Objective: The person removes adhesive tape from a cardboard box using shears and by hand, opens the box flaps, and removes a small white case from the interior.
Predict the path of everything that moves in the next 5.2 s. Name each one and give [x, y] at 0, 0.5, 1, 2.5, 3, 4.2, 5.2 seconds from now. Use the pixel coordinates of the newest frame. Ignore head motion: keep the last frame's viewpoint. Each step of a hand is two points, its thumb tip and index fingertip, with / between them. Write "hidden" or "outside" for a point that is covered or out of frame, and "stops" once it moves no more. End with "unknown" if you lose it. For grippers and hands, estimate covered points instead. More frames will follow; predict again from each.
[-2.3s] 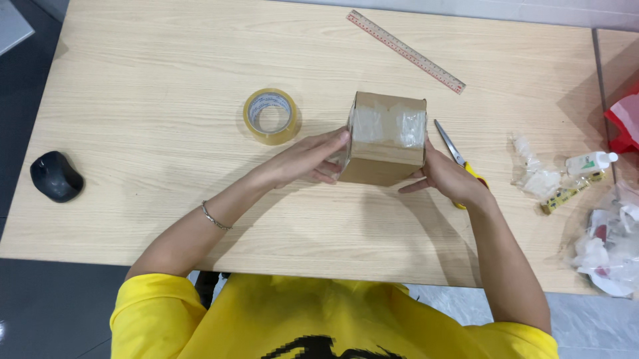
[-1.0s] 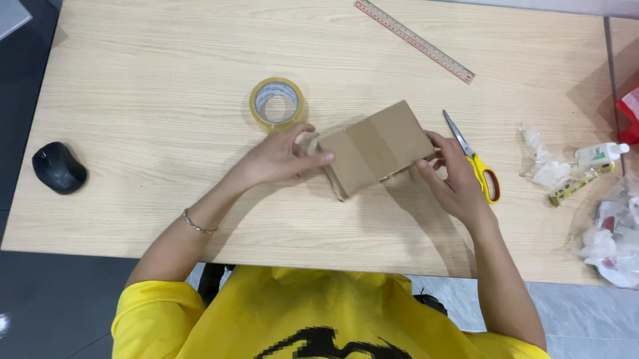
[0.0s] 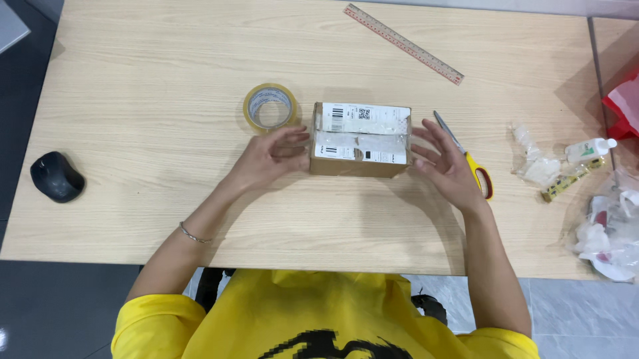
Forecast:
cardboard box: [360, 139] [365, 136] [358, 136] [365, 132] [362, 130] [353, 128] [346, 138]
yellow-handled scissors: [466, 157] [466, 157] [466, 157] [466, 157] [476, 153] [425, 209] [404, 192]
left hand: [311, 165]/[305, 128] [321, 152]/[314, 114] [324, 175]/[310, 109] [331, 138]/[298, 108] [401, 185]/[418, 108] [393, 160]/[411, 97] [385, 168]/[402, 100]
right hand: [414, 163]/[426, 119] [413, 149]/[427, 100] [387, 178]/[407, 127] [431, 119]/[421, 111] [467, 183]/[470, 174] [457, 257]/[401, 245] [415, 231]/[385, 231]

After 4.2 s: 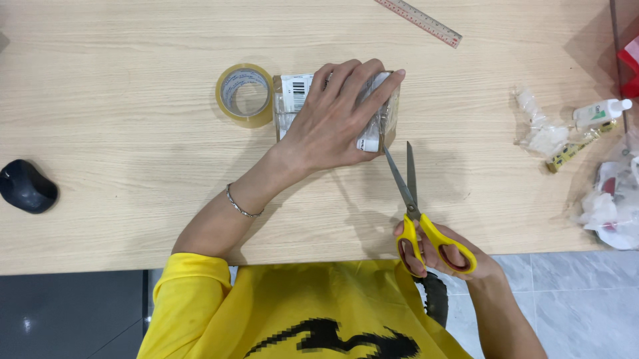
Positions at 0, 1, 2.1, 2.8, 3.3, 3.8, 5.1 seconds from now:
cardboard box: [335, 113] [331, 122] [326, 125] [362, 93] [335, 108] [330, 114] [336, 125]
yellow-handled scissors: [414, 214] [392, 192] [383, 175] [448, 174] [419, 185] [419, 192] [396, 159]
left hand: [383, 144]/[398, 74] [376, 151]/[389, 76] [367, 155]/[381, 89] [338, 159]/[399, 146] [342, 133]/[332, 87] [368, 146]/[380, 68] [368, 161]/[389, 83]
right hand: [453, 252]/[394, 236] [409, 221]/[379, 218] [409, 200]/[376, 198] [469, 197]/[433, 193] [444, 206]/[407, 205] [462, 206]/[406, 217] [419, 174]/[388, 180]

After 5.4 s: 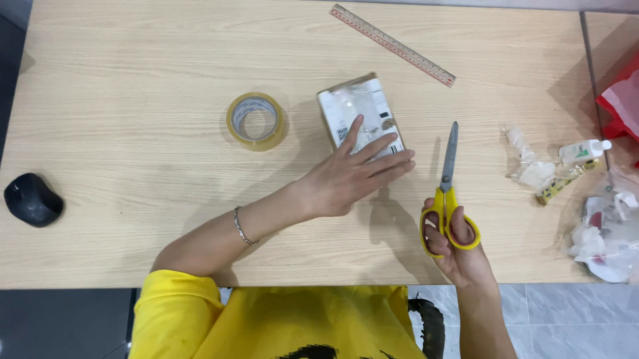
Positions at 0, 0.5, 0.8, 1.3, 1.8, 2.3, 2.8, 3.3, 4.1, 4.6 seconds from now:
cardboard box: [361, 122] [381, 127] [378, 123] [377, 124] [377, 124] [373, 123] stops
yellow-handled scissors: [445, 188] [420, 209] [395, 232] [385, 232] [385, 234] [384, 197] [387, 195] [391, 193] [386, 194] [383, 186]
left hand: [351, 189]/[407, 163] [366, 176]/[358, 160] [352, 162]/[352, 159] [362, 160]/[358, 166] [362, 162]/[355, 172] [361, 166]/[365, 169] [364, 172]/[366, 169] [367, 174]/[368, 170] [367, 175]/[369, 170] [361, 177]/[365, 172]
right hand: [459, 206]/[426, 201] [428, 230]/[402, 225] [398, 260]/[378, 255] [388, 258]/[371, 259] [393, 256]/[368, 259] [395, 209]/[367, 221] [401, 207]/[369, 214] [402, 204]/[373, 215] [399, 197]/[379, 236] [407, 190]/[368, 211]

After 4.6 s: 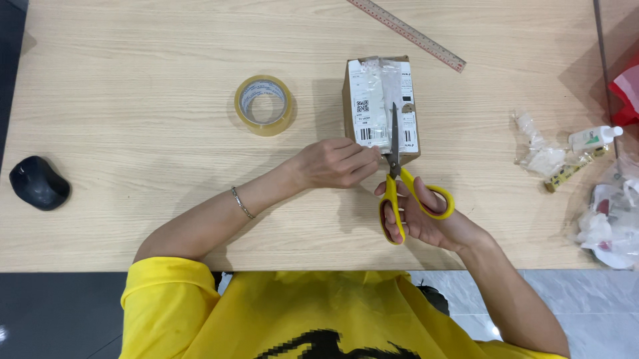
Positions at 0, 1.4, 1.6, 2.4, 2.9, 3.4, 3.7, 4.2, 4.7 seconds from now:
cardboard box: [381, 109] [392, 111] [391, 112] [391, 109] [400, 101] stops
yellow-handled scissors: [394, 172] [408, 160] [402, 156] [406, 149] [415, 121] [414, 121] [416, 112] [417, 104] [413, 99]
left hand: [371, 163]/[375, 158] [373, 163]/[363, 160] [374, 163]/[364, 161] [393, 157]/[392, 135] [389, 140]/[387, 136] [391, 138]/[382, 140] stops
right hand: [419, 175]/[378, 197] [430, 162]/[394, 181] [416, 162]/[384, 178] [418, 147]/[401, 183] [425, 103]/[404, 152] [417, 113]/[409, 156] [422, 98]/[409, 141] [429, 86]/[410, 129] [430, 83]/[410, 123]

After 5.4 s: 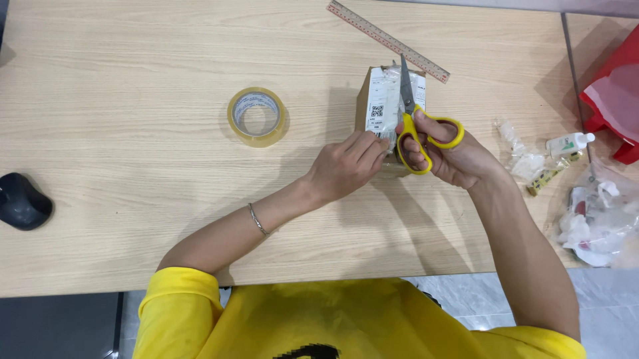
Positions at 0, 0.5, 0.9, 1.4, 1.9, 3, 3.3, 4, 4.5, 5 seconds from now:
cardboard box: [392, 117] [404, 130] [402, 139] [379, 120] [379, 126] [377, 134] [382, 122] [384, 124] [379, 120] [386, 124]
yellow-handled scissors: [410, 112] [439, 88] [481, 85] [472, 159] [468, 164] [482, 169] stops
strip of clear adhesive tape: hidden hidden hidden [397, 126] [397, 126] hidden hidden hidden hidden [396, 151]
left hand: [385, 149]/[376, 148] [388, 169]/[386, 166] [372, 149]/[374, 141] [325, 81]/[317, 56] [339, 78]/[335, 50] [359, 190]/[357, 181] [322, 158]/[350, 149] [342, 120]/[350, 119] [311, 133]/[324, 122] [345, 156]/[348, 151]
right hand: [414, 102]/[404, 135] [449, 74]/[414, 108] [476, 95]/[451, 108] [475, 187]/[478, 169] [465, 195]/[464, 182] [413, 176]/[396, 167] [447, 145]/[432, 140] [425, 124]/[432, 119] [438, 122]/[445, 116] [355, 167]/[376, 148]

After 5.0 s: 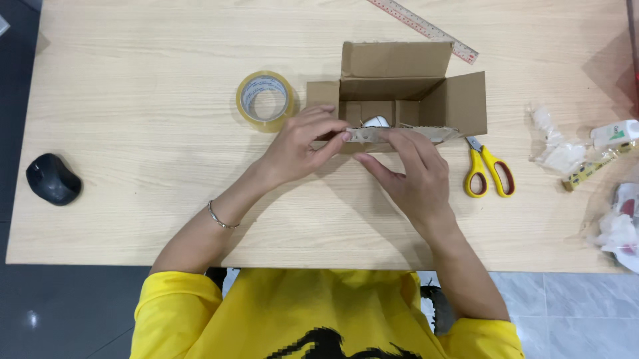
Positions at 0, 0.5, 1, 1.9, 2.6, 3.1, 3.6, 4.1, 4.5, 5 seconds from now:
cardboard box: [393, 105] [388, 103] [380, 100] [397, 114] [395, 121] [393, 114] [385, 113] [382, 109] [378, 111] [384, 109]
strip of clear adhesive tape: [401, 134] [401, 123] [619, 102] [566, 131] hidden hidden [563, 125] stops
small white earbud case: [376, 124] [376, 124] [376, 124] [376, 124] [376, 124] [376, 124] [376, 124] [376, 124] [361, 123] [362, 124]
left hand: [349, 139]/[353, 133] [342, 124]/[335, 132] [330, 116]/[317, 130] [347, 151]/[349, 146] [358, 158]/[343, 154] [338, 128]/[354, 117] [339, 110]/[354, 114] [345, 92]/[359, 77] [377, 186]/[358, 85] [368, 182]/[363, 74]
right hand: [359, 150]/[381, 130] [385, 131]/[389, 130] outside [547, 166]/[553, 167] [528, 104]/[530, 91] [454, 88]/[442, 78] [439, 115]/[427, 109] [481, 104]/[485, 80] [370, 140]/[363, 113] [372, 139]/[366, 111]

